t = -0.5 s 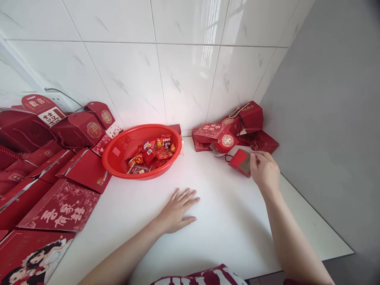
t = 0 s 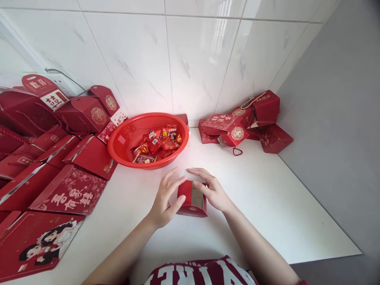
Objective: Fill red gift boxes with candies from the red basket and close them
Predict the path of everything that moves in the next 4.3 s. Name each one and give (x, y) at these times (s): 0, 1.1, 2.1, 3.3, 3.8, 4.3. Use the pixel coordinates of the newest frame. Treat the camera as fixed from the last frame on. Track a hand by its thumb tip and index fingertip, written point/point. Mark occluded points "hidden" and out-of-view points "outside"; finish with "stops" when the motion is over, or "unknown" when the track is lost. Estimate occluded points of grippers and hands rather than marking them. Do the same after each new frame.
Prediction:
small red gift box with white interior: (192, 198) (187, 196) (186, 193) (183, 190) stops
left hand: (182, 195)/(186, 178) (168, 191)/(166, 197) (184, 211)/(179, 194) (188, 207)/(171, 169) (187, 205)/(175, 172) (185, 208)/(175, 174)
right hand: (194, 181)/(187, 171) (201, 191)/(213, 196) (194, 207)/(192, 204) (189, 169)/(182, 174) (197, 139)/(195, 147) (166, 144)/(168, 139)

